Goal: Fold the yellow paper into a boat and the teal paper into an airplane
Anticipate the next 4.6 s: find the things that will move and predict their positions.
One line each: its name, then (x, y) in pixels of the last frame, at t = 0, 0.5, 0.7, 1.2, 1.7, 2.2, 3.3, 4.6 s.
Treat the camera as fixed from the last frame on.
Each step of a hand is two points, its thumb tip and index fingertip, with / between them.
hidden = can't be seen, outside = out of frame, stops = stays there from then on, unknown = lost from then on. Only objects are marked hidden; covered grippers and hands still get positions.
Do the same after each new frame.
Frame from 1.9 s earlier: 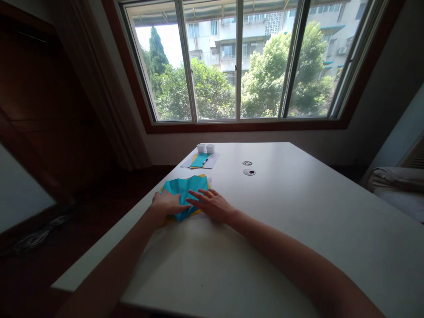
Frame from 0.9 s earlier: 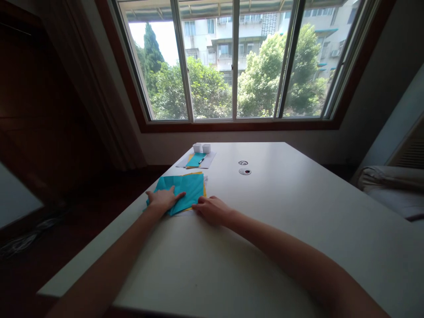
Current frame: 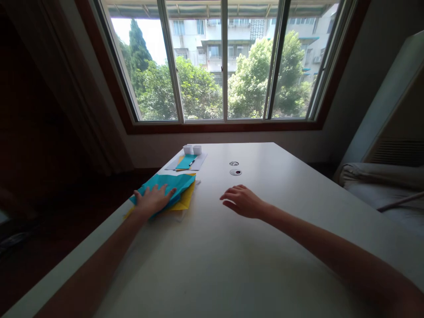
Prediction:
left hand: (176, 188)/(167, 185) (238, 202)/(232, 191) (248, 212)/(240, 196) unknown
right hand: (224, 203)/(221, 201) (267, 198)/(262, 189) (264, 209)/(260, 192) unknown

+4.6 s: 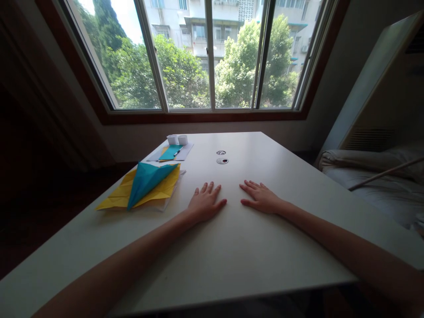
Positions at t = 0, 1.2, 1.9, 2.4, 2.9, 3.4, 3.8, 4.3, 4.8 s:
large creased teal paper sheet: (148, 180) (152, 173) (208, 187) (233, 202) (228, 204) (239, 215) (239, 226) (234, 223) (236, 228)

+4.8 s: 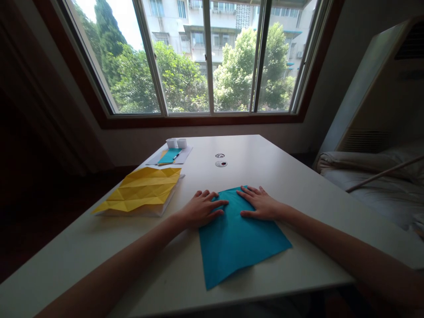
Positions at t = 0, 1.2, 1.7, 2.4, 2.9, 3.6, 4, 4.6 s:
large creased teal paper sheet: (235, 230) (238, 208) (238, 208) (233, 220) (226, 220) stops
left hand: (223, 212)/(229, 203) (226, 212)/(220, 193) (220, 215)/(217, 191) (212, 203)/(217, 202) (223, 205)/(222, 193) stops

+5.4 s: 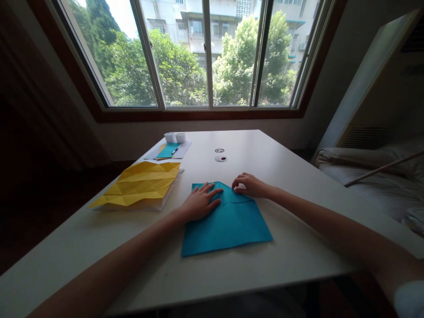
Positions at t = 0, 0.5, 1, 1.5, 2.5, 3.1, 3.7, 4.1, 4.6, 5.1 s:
large creased teal paper sheet: (224, 216) (224, 217) (223, 217) (223, 217) (237, 215) (240, 203) (229, 191) (229, 191) (228, 190) (226, 190)
right hand: (235, 192)/(233, 190) (221, 183)/(225, 179) (223, 193)/(227, 185) (231, 201)/(225, 188) (236, 207)/(233, 202) (239, 204)/(228, 195) (251, 197)/(239, 196) (256, 204)/(240, 196) (241, 196)/(240, 187) (241, 198)/(235, 193)

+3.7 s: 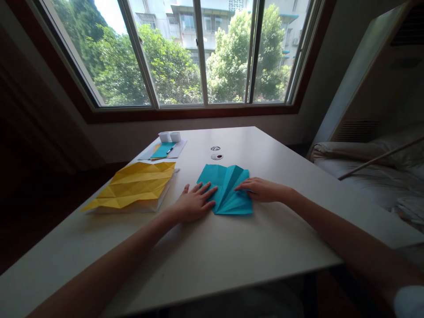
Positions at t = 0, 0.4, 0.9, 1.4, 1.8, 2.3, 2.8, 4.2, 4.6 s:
large creased teal paper sheet: (225, 187) (225, 188) (224, 187) (221, 187) (222, 187) (223, 186) (222, 185) (230, 185) (242, 203)
right hand: (247, 193)/(235, 192) (252, 199)/(236, 192) (237, 192)/(236, 183) (237, 194)/(231, 189) (233, 201)/(226, 200) (229, 206)/(227, 197) (237, 191)/(234, 186) (235, 204)/(229, 198) (231, 211)/(223, 212)

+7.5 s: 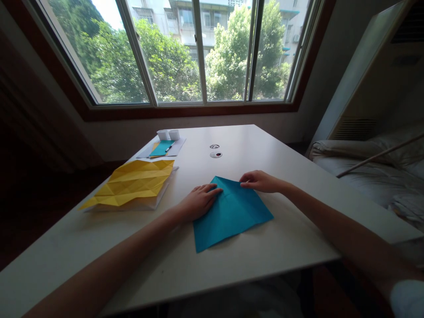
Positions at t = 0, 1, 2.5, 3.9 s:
right hand: (241, 186)/(238, 184) (235, 197)/(229, 199) (215, 180)/(218, 171) (260, 219)/(254, 196)

